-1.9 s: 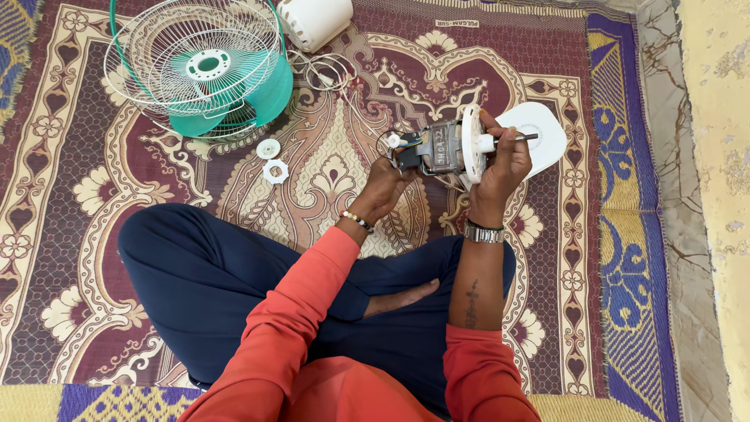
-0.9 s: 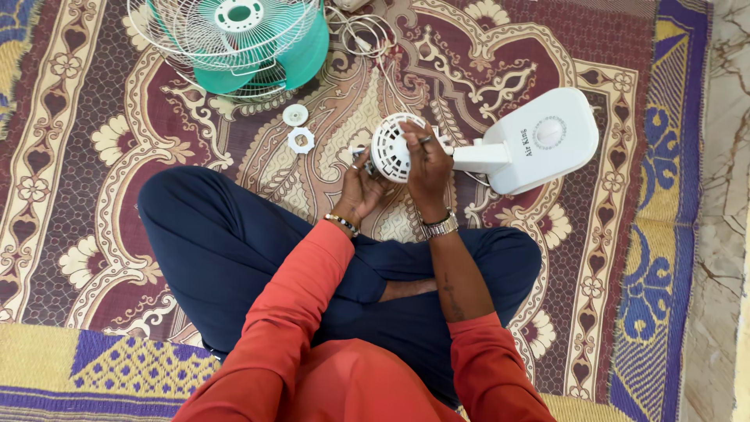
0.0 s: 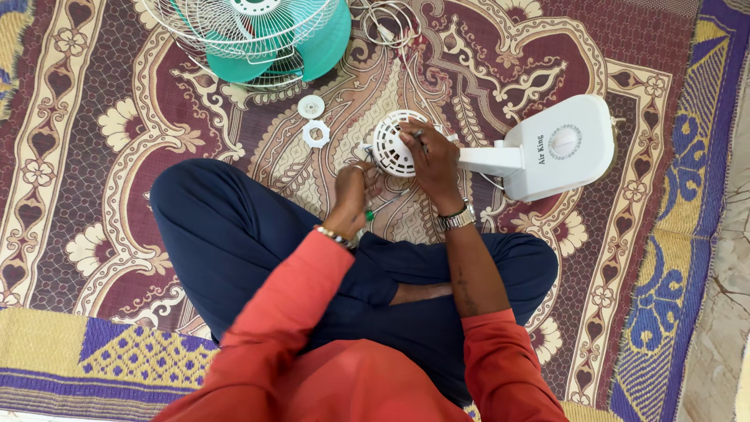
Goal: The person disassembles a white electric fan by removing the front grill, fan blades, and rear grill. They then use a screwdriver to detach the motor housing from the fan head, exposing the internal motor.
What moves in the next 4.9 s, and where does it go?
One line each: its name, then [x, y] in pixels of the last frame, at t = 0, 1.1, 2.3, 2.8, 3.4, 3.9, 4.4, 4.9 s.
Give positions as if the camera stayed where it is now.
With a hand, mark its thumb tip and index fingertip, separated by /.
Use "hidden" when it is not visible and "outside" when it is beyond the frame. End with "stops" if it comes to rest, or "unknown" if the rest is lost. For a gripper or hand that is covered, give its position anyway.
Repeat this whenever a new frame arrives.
white Air King fan body with motor and base: [478, 158] [485, 140] [469, 146] [477, 161] [479, 170] [472, 160] [473, 151] [473, 143]
green-handled screwdriver: [371, 212] [371, 212] [371, 212] [371, 212] [371, 212] [371, 212] [362, 231] [390, 198]
left hand: [369, 164]/[375, 163] [397, 127]/[395, 109] [393, 123]/[388, 108] [398, 138]/[395, 115] [397, 146]/[397, 136] [392, 140]/[384, 119] [390, 145]/[383, 119] [398, 148]/[396, 114]
right hand: [404, 135]/[403, 129] [477, 156]/[477, 132] [463, 172]/[478, 128] [345, 241]/[360, 231] outside [361, 221]/[370, 219] [363, 239]/[358, 221] [387, 205]/[384, 189]

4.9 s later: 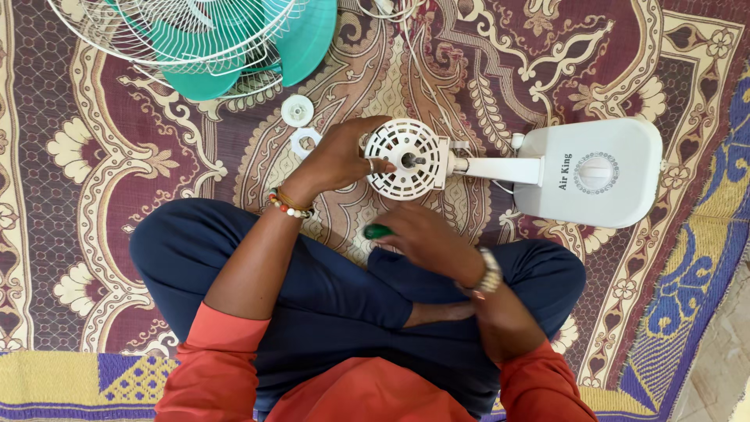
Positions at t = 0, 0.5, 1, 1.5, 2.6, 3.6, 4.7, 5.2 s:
green-handled screwdriver: [384, 232] [512, 139] [469, 157] [470, 155] [453, 164] stops
right hand: [380, 245]/[377, 223] [533, 133]/[603, 110] [472, 164]/[515, 130] [456, 159]/[518, 132] [455, 179]/[491, 155] [453, 181]/[481, 158] [452, 181]/[472, 162] [460, 181]/[474, 160]

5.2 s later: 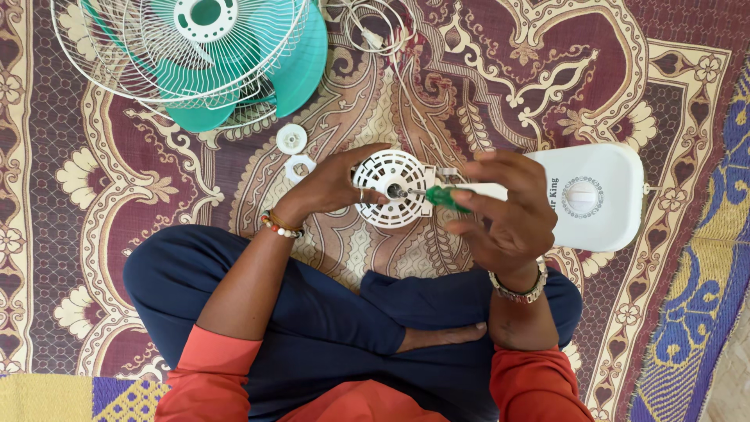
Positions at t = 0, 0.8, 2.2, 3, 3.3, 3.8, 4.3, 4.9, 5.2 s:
right hand: [449, 214]/[461, 193] [444, 213]/[462, 200] [441, 205]/[456, 190] [444, 209]/[468, 186] [445, 204]/[464, 184] [445, 199]/[471, 176] [441, 215]/[467, 189] [435, 221]/[470, 188] [440, 216]/[472, 190]

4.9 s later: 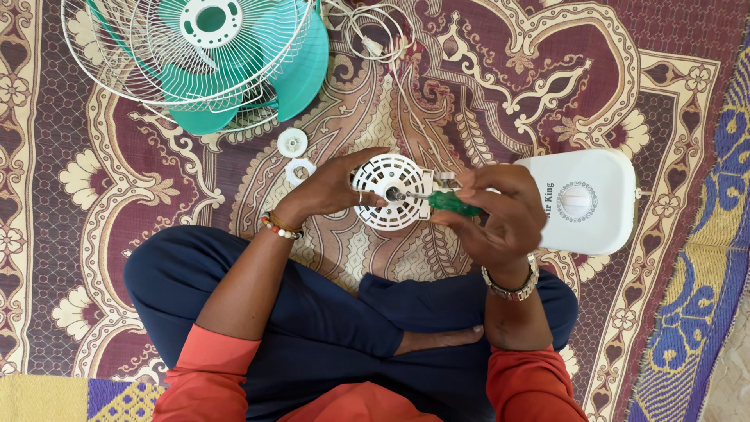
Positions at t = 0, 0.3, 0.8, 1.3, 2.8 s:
right hand: [430, 218]/[464, 185] [436, 213]/[466, 187] [450, 203]/[465, 180] [432, 215]/[460, 190] [436, 229]/[458, 209]

